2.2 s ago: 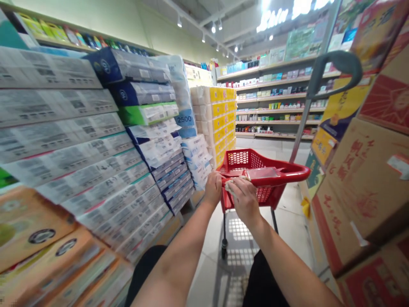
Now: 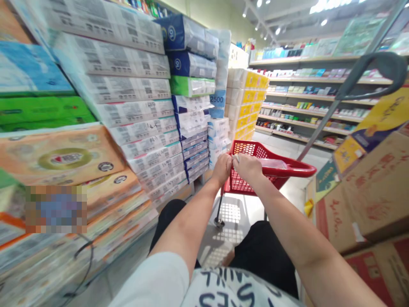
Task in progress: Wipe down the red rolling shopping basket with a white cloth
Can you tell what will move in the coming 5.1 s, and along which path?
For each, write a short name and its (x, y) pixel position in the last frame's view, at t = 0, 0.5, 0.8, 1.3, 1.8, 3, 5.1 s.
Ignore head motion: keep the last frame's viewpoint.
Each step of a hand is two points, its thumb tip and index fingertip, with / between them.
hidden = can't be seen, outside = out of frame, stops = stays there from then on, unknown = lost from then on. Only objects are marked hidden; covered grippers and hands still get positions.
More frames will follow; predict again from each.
red rolling shopping basket: (257, 172) (259, 172) (260, 170) (258, 173) (251, 176) (239, 178) (257, 180)
white cloth: (235, 159) (239, 160) (254, 164) (250, 164) (243, 165) (231, 163) (245, 169)
left hand: (231, 158)/(233, 165) (240, 157)/(240, 146) (252, 163)/(251, 159) (250, 159)/(246, 161) (241, 160)/(236, 162) (231, 165)/(224, 170) (245, 171)/(237, 173)
right hand: (234, 160)/(238, 164) (237, 163)/(237, 149) (281, 150)/(278, 152) (276, 156)/(277, 163) (269, 157)/(269, 164) (257, 164)/(257, 166) (272, 168)/(275, 171)

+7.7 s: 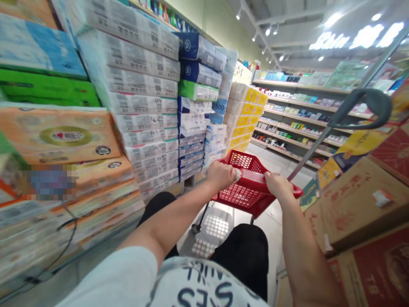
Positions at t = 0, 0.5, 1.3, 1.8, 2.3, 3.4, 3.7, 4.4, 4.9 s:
red rolling shopping basket: (246, 184) (246, 184) (248, 185) (247, 185) (245, 181) (253, 180) (244, 186) (240, 180) (237, 178)
white cloth: (237, 175) (238, 175) (238, 175) (235, 172) (234, 171) (234, 165) (254, 171) (242, 166) (238, 167)
left hand: (236, 168)/(230, 171) (237, 174)/(229, 177) (236, 171)/(230, 176) (235, 173)/(228, 175) (233, 169)/(228, 172) (234, 164)/(236, 167) (241, 158)/(244, 159) (234, 164)/(230, 170) (233, 165)/(230, 170)
right hand: (269, 174)/(267, 180) (270, 174)/(267, 180) (270, 175)/(269, 180) (269, 173)/(267, 180) (249, 178)/(251, 171) (230, 184)/(234, 167) (263, 172)/(261, 159) (242, 165)/(243, 164) (239, 165)/(238, 164)

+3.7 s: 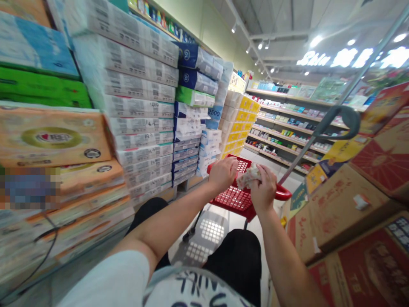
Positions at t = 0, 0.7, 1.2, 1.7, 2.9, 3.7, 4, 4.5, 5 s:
red rolling shopping basket: (240, 191) (235, 185) (233, 184) (233, 184) (234, 183) (233, 183) (235, 184) stops
white cloth: (249, 177) (237, 172) (234, 172) (233, 174) (236, 177) (237, 174) (237, 174) (239, 175) (241, 179)
left hand: (236, 164)/(239, 165) (229, 170)/(226, 175) (229, 170)/(226, 176) (229, 172)/(226, 177) (229, 170)/(225, 175) stops
right hand: (257, 178)/(255, 165) (237, 171)/(238, 170) (234, 171)/(234, 169) (233, 172)/(233, 174) (237, 172)/(237, 169) (239, 168)/(238, 168) (239, 168)/(238, 173) (242, 169)/(240, 170) (244, 171)/(242, 171)

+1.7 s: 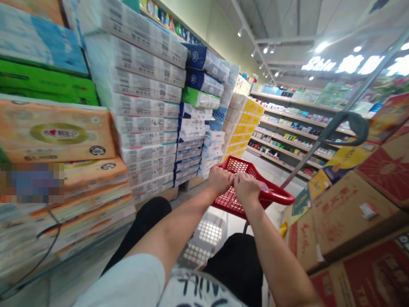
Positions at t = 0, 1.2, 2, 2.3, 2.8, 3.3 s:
white cloth: (236, 177) (240, 180) (241, 177) (241, 177) (243, 178) (245, 182)
right hand: (237, 175)/(237, 176) (241, 175)/(241, 172) (243, 171)/(242, 171) (243, 171)/(242, 175) (246, 172)/(244, 172) (248, 174)/(246, 174)

